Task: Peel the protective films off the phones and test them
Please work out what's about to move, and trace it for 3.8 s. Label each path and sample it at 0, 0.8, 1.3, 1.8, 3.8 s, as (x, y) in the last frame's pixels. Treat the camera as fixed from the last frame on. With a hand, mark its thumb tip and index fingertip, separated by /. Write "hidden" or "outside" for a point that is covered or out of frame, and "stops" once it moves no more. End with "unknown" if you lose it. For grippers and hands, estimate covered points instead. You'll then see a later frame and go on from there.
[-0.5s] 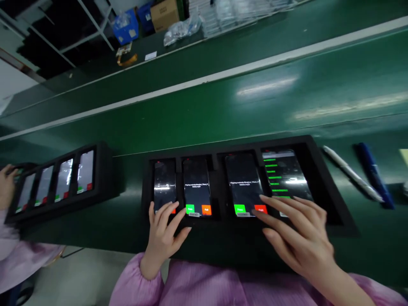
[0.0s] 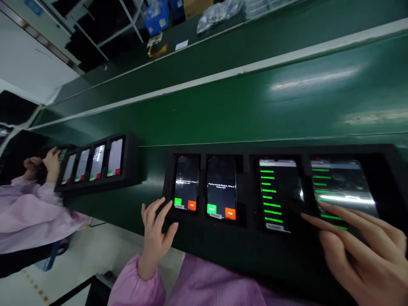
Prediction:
black foam tray with four phones: (268, 194) (268, 194) (268, 194) (268, 194) (261, 103)
black foam tray with four phones: (94, 164) (94, 164) (94, 164) (94, 164) (84, 167)
left hand: (176, 219)/(175, 201) (197, 172)/(198, 169) (181, 178)/(182, 170) (181, 177)/(181, 169) (109, 174)/(113, 174)
right hand: (317, 222)/(314, 212) (310, 183)/(304, 177) (347, 189)/(334, 179) (330, 187)/(312, 171) (222, 100)/(225, 88)

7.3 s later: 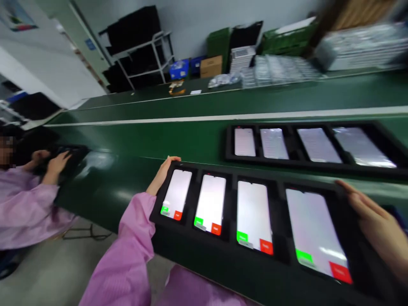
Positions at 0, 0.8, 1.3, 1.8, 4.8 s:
black foam tray with four phones: (239, 212) (227, 210) stops
clear protective film: (316, 231) (316, 231) (316, 231) (305, 249) (310, 233)
clear protective film: (254, 215) (254, 215) (254, 215) (254, 215) (228, 242)
left hand: (170, 153)/(175, 159) (249, 181)/(244, 179) unknown
right hand: (331, 184)/(324, 176) (302, 193)/(300, 198) unknown

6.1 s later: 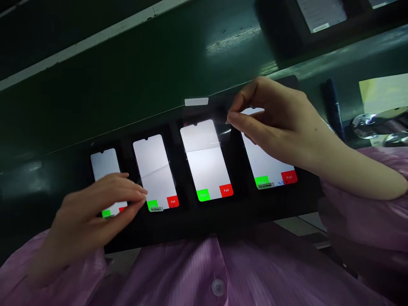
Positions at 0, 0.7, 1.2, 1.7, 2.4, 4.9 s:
clear protective film: (205, 126) (207, 153) (204, 164) stops
clear protective film: (156, 173) (156, 173) (146, 223) (150, 183) (154, 135) (160, 174)
clear protective film: (107, 174) (107, 174) (107, 174) (107, 174) (107, 174) (95, 207)
left hand: (140, 198)/(146, 199) (132, 258)/(151, 244) (84, 238)/(103, 238) (91, 165)/(97, 162) (96, 158)/(97, 155) (56, 196)/(63, 199)
right hand: (228, 116)/(237, 117) (222, 148)/(226, 147) unknown

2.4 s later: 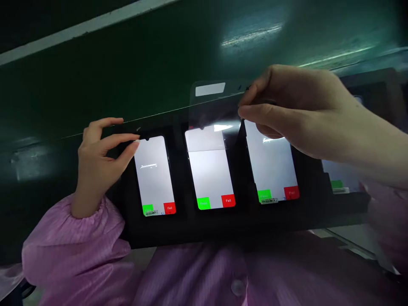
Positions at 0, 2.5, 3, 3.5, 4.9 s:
clear protective film: (215, 116) (213, 164) stops
clear protective film: (154, 176) (132, 201) (161, 186) (158, 104) (148, 121)
left hand: (137, 141)/(137, 138) (92, 183)/(103, 188) (124, 151)/(135, 147) (131, 146)/(140, 142) (147, 202)/(163, 183)

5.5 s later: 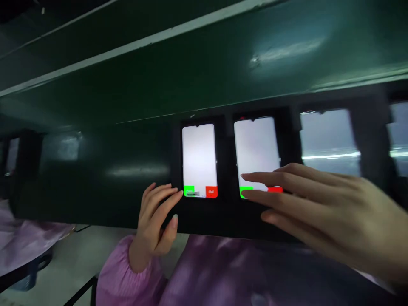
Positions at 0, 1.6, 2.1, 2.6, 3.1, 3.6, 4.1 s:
left hand: (173, 212)/(183, 191) (248, 165)/(243, 143) (186, 173)/(182, 153) (252, 188)/(251, 164) (207, 210)/(209, 192) (249, 183)/(243, 163) (162, 175)/(154, 159)
right hand: (257, 209)/(238, 195) outside unknown

